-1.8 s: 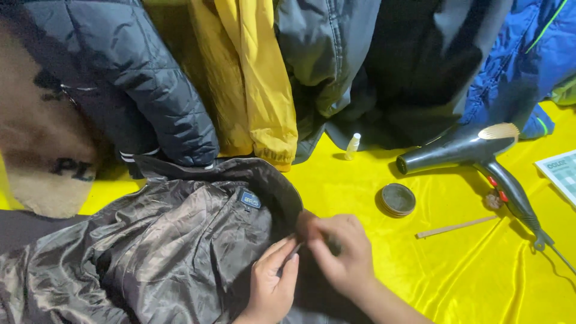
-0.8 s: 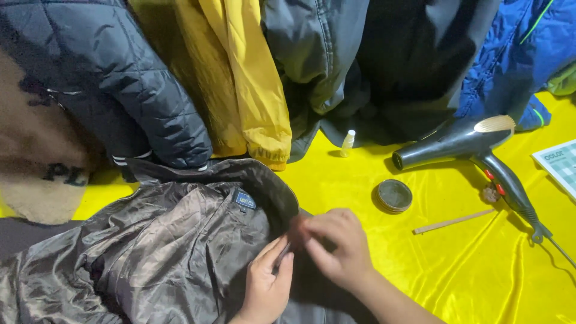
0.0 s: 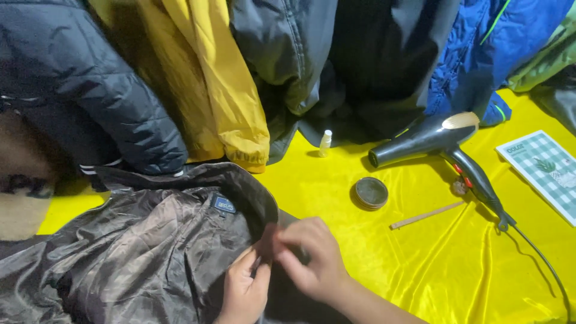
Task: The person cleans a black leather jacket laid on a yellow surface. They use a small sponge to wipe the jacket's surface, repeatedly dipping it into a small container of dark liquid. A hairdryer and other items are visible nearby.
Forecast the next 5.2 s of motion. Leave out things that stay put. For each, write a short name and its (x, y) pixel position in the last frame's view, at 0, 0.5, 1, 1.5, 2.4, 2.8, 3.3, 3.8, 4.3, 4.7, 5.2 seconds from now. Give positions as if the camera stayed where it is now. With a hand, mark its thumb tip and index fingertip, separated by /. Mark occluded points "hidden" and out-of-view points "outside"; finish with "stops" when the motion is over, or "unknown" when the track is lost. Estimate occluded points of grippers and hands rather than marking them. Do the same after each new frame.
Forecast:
dark leather jacket with shiny lining: (172, 259) (172, 260) (177, 255) (179, 253) (170, 265) (172, 265) (172, 266) (171, 263) (174, 260) (172, 266) (163, 272)
small reddish-brown sponge: (269, 241) (262, 252) (259, 265) (268, 248) (289, 220) (293, 217) (291, 221) (275, 245) (287, 222) (275, 246) (289, 225)
right hand: (276, 249)/(275, 243) (273, 258)/(271, 247) (269, 270)/(268, 258) (276, 255)/(274, 247) (294, 233)/(296, 226) (297, 230)/(298, 222) (293, 234)/(297, 223) (284, 253)/(282, 243) (289, 239)/(291, 225) (282, 255)/(282, 243) (292, 238)/(292, 223)

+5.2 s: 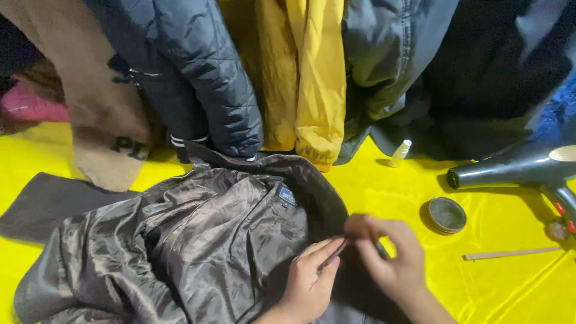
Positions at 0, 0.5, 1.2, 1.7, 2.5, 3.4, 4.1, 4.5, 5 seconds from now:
small reddish-brown sponge: (356, 228) (361, 220) (364, 220) (365, 220) (373, 215) (325, 253) (343, 235) (358, 220) (367, 213)
left hand: (336, 257)/(345, 243) (335, 258)/(343, 239) (300, 235)/(313, 215) (304, 241)/(316, 237) (319, 248)/(326, 240) (322, 255)/(315, 250) (326, 257)/(321, 258) (333, 260)/(327, 257) (333, 261)/(342, 256)
right hand: (358, 242)/(360, 227) (362, 235)/(367, 218) (369, 231)/(371, 214) (369, 230)/(370, 215) (378, 226)/(382, 208) (335, 265)/(333, 255) (346, 242)/(348, 233) (359, 227)/(363, 214) (372, 213)/(365, 205)

